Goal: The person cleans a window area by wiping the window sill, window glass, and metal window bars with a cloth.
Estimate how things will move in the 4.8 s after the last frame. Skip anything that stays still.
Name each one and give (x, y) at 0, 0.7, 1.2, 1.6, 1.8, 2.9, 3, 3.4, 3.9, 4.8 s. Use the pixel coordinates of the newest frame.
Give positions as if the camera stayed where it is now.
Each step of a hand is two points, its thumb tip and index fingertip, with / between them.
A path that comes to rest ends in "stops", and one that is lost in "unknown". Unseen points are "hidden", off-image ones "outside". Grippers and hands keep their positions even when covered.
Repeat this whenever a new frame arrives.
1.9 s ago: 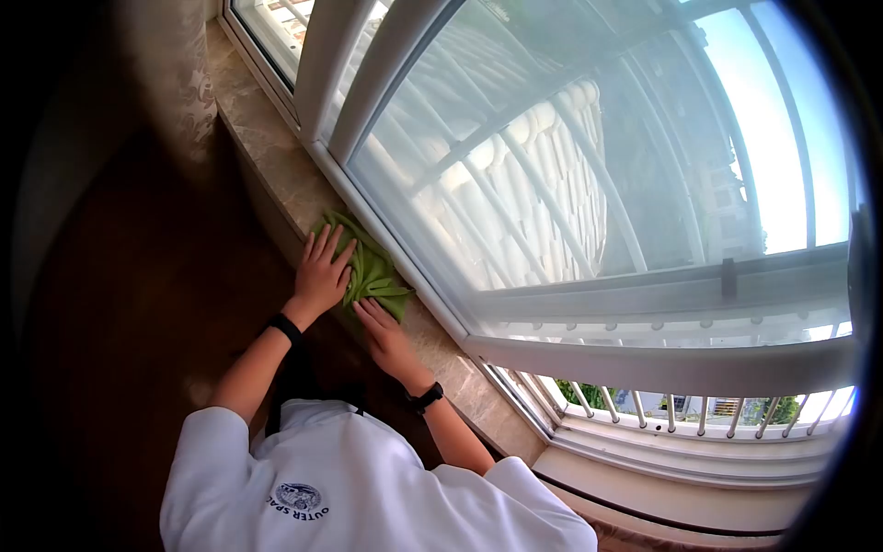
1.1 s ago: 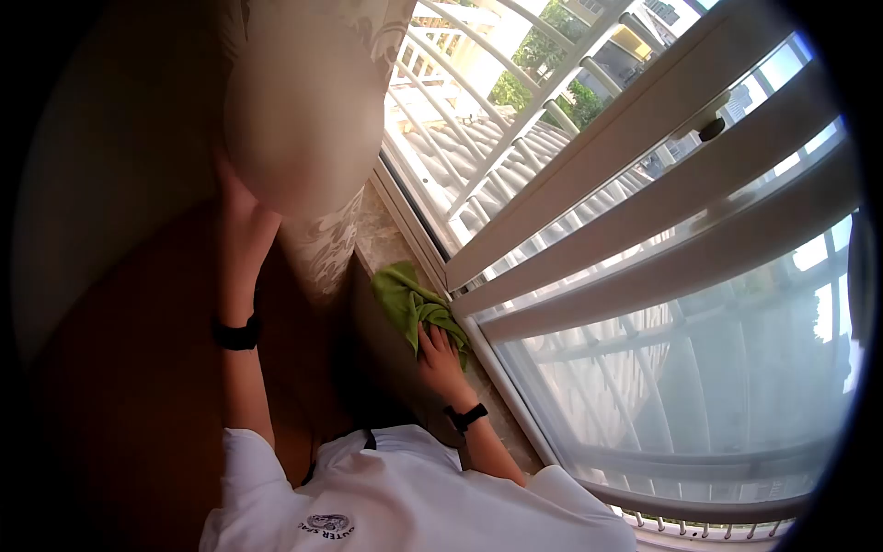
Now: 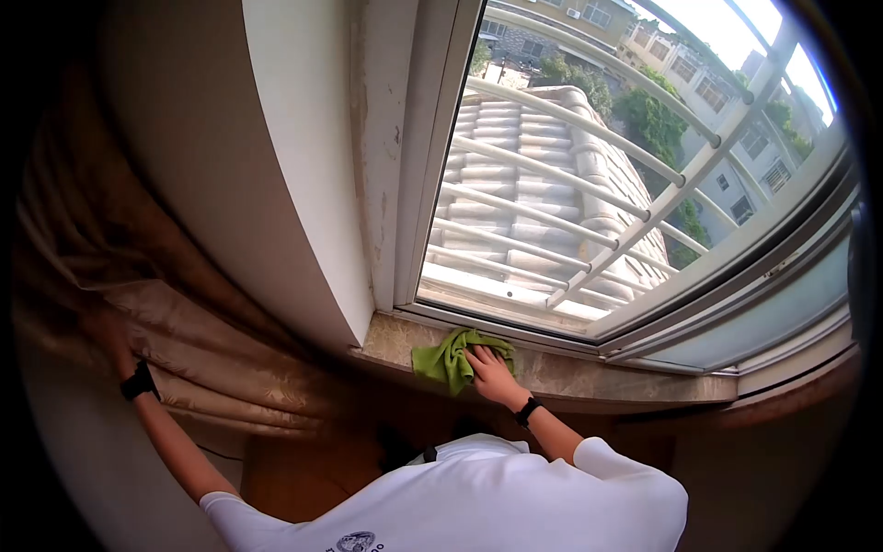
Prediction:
green cloth: (459, 359) (462, 361) (483, 361) (531, 368) (546, 371) (553, 368) (546, 365) (693, 272) (628, 232) (766, 59)
beige floral curtain: (179, 331) (139, 295) (314, 375) stops
left hand: (91, 291)/(88, 292) (211, 368)/(183, 371) (485, 384)/(489, 362) (518, 375)/(518, 359) (526, 383)/(525, 371) (529, 397)/(545, 380) (529, 395)/(540, 377) (647, 312)/(685, 267) (565, 256)/(577, 227) (724, 39)/outside
right hand: (479, 373)/(465, 349) (473, 377)/(473, 353) (491, 375)/(490, 354) (541, 390)/(541, 371) (560, 398)/(558, 380) (548, 393)/(552, 382) (540, 388)/(542, 378) (680, 311)/(695, 308) (648, 273)/(652, 249) (795, 137)/(806, 103)

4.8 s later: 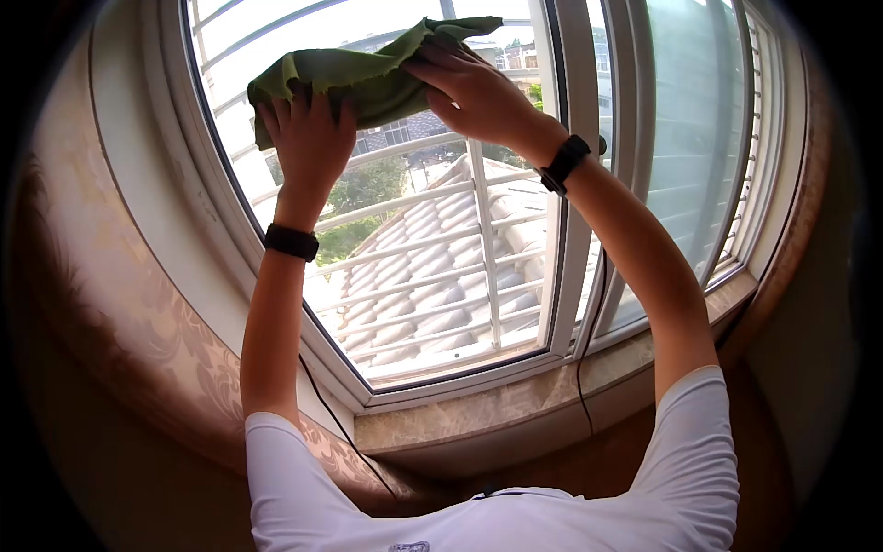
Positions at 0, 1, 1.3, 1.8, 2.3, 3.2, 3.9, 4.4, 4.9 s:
green cloth: (367, 77) (373, 106) (331, 81) (343, 286) (375, 269) (483, 157) (455, 414) (452, 415) (464, 414)
left hand: (346, 101)/(321, 81) (351, 120)/(344, 99) (250, 97)/(237, 78) (349, 318)/(336, 301) (372, 290)/(356, 265) (507, 183)/(480, 151) (447, 432)/(429, 418) (437, 432)/(431, 411) (448, 436)/(447, 416)
right hand: (428, 88)/(406, 59) (449, 146)/(415, 121) (322, 101)/(294, 74) (377, 308)/(347, 291) (423, 294)/(406, 274) (525, 161)/(524, 135) (482, 441)/(475, 424) (476, 433)/(473, 416) (481, 436)/(480, 421)

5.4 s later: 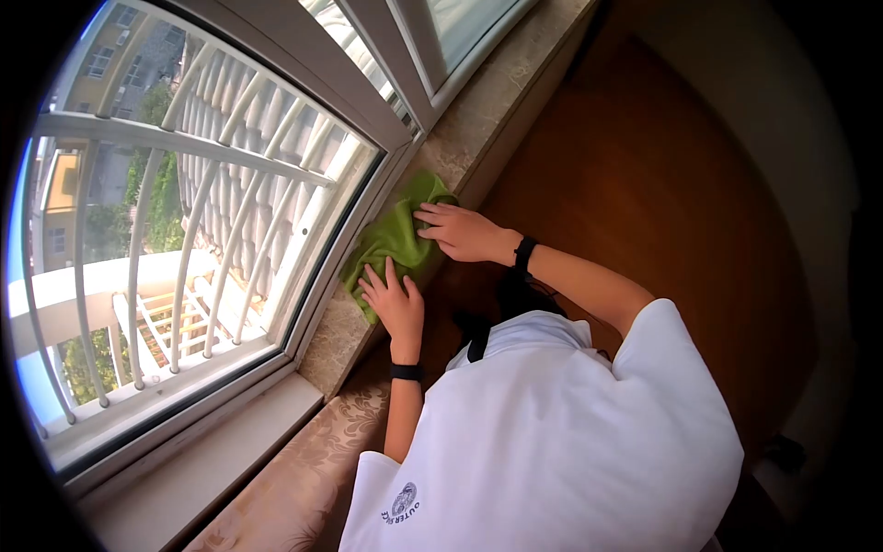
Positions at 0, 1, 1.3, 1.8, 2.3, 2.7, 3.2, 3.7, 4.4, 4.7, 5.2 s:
green cloth: (397, 241) (472, 117) (521, 54) (559, 12) outside outside outside outside outside stops
left hand: (406, 276)/(387, 256) (489, 158)/(463, 133) (526, 94)/(512, 68) (565, 35)/(548, 22) (587, 11)/(570, 2) (598, 2)/outside outside outside outside outside outside
right hand: (441, 240)/(424, 230) (509, 124)/(492, 105) (538, 58)/(529, 44) (577, 11)/outside outside outside outside outside outside outside outside

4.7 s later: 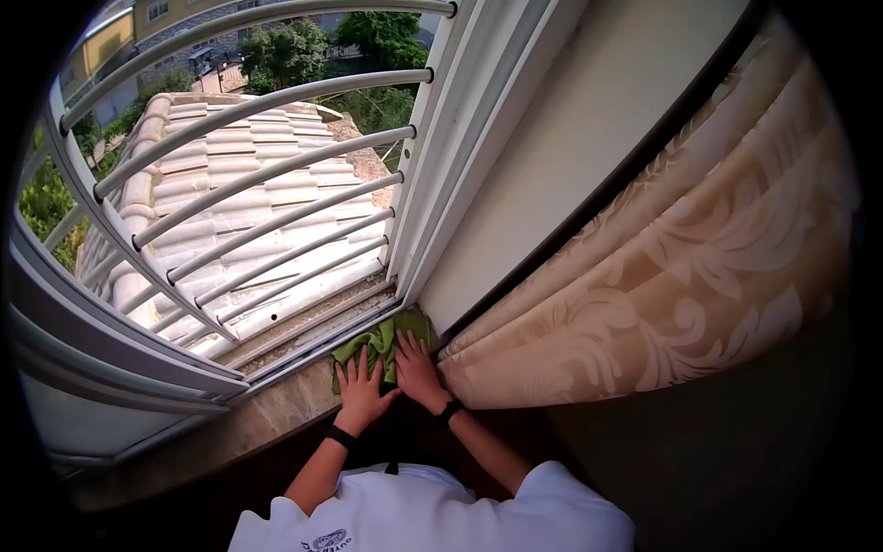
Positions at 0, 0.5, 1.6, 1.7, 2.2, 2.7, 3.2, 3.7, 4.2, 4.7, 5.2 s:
green cloth: (381, 345) (386, 340) (314, 390) (317, 392) (262, 245) (279, 179) (258, 180) (243, 244) (280, 261) (264, 238) (256, 237)
left hand: (398, 391)/(379, 356) (400, 378)/(386, 348) (312, 410)/(305, 403) (316, 409)/(314, 404) (244, 279)/(236, 274) (268, 165)/(262, 177) (261, 215)/(261, 189) (244, 267)/(236, 246) (243, 251)/(231, 233) (248, 242)/(243, 235) (245, 255)/(252, 223)
right hand: (397, 364)/(396, 350) (400, 356)/(398, 332) (338, 388)/(330, 378) (337, 389)/(328, 382) (318, 227)/(314, 217) (285, 154)/(298, 166) (292, 164)/(290, 164) (270, 229)/(268, 217) (287, 216)/(289, 211) (280, 215)/(280, 207) (284, 228)/(276, 213)

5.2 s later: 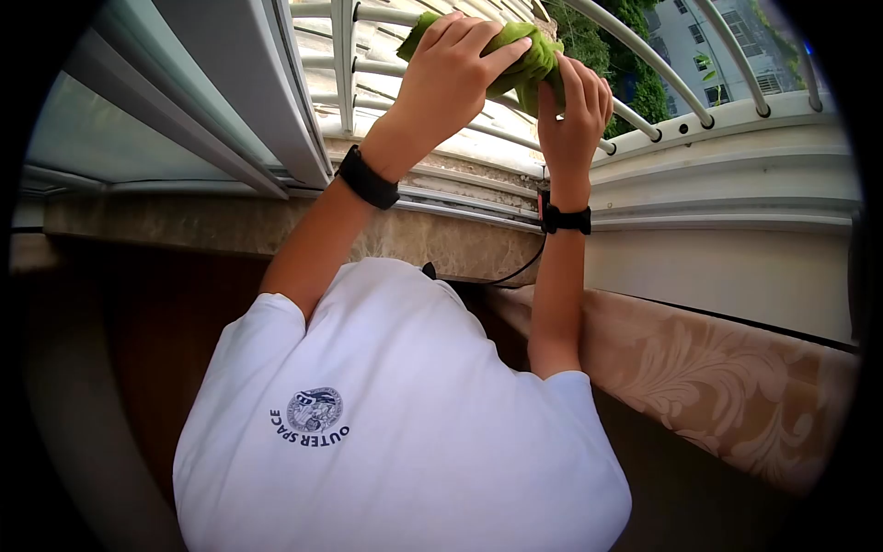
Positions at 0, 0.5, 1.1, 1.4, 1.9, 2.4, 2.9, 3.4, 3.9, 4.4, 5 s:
green cloth: (510, 58) (530, 72) (504, 55) (443, 81) (453, 89) (470, 84) (448, 120) (532, 197) (389, 243) (378, 242) (400, 260)
left hand: (481, 62)/(527, 42) (523, 58)/(523, 50) (460, 74)/(485, 57) (419, 91)/(433, 69) (435, 85)/(437, 69) (443, 100)/(464, 86) (439, 127)/(445, 107) (496, 188)/(519, 179) (364, 263)/(364, 236) (340, 240)/(338, 208) (365, 260)/(363, 254)
right hand: (543, 78)/(554, 58) (567, 53)/(560, 67) (537, 75)/(540, 76) (485, 90)/(487, 95) (497, 88)/(502, 92) (499, 91)/(495, 96) (473, 133)/(478, 135) (575, 196)/(564, 190) (434, 264)/(445, 242) (425, 261)/(427, 240) (410, 260)/(413, 237)

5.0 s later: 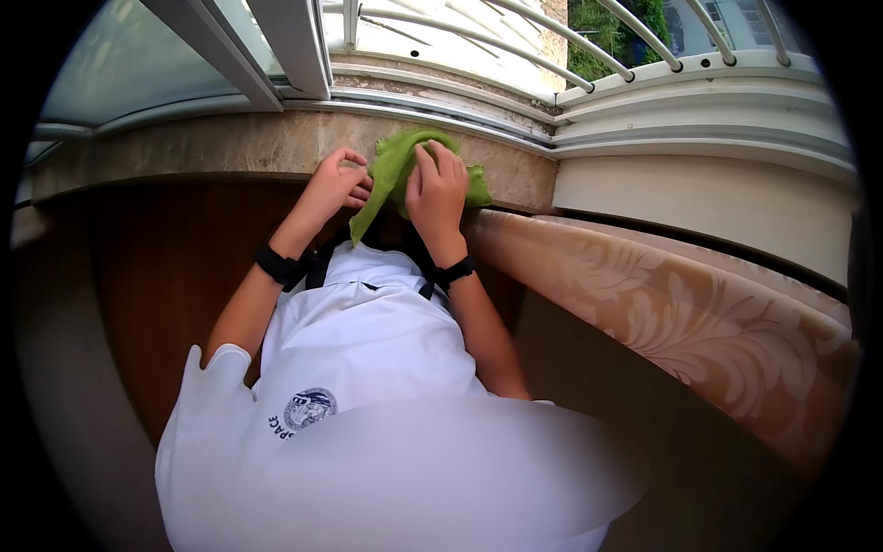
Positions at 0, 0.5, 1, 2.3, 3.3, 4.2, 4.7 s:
green cloth: (404, 171) (435, 172) (410, 159) (426, 156) (421, 157) (425, 154) (489, 80)
left hand: (365, 170)/(364, 166) (395, 194)/(378, 213) (342, 140)/(334, 142) (392, 181)/(404, 149) (383, 188)/(398, 152) (399, 169)/(421, 144) (428, 114)/(429, 111)
right hand: (415, 171)/(419, 146) (406, 175)/(420, 143) (389, 174)/(419, 135) (427, 173)/(445, 143) (415, 188)/(433, 151) (424, 157)/(425, 156) (374, 86)/(382, 77)

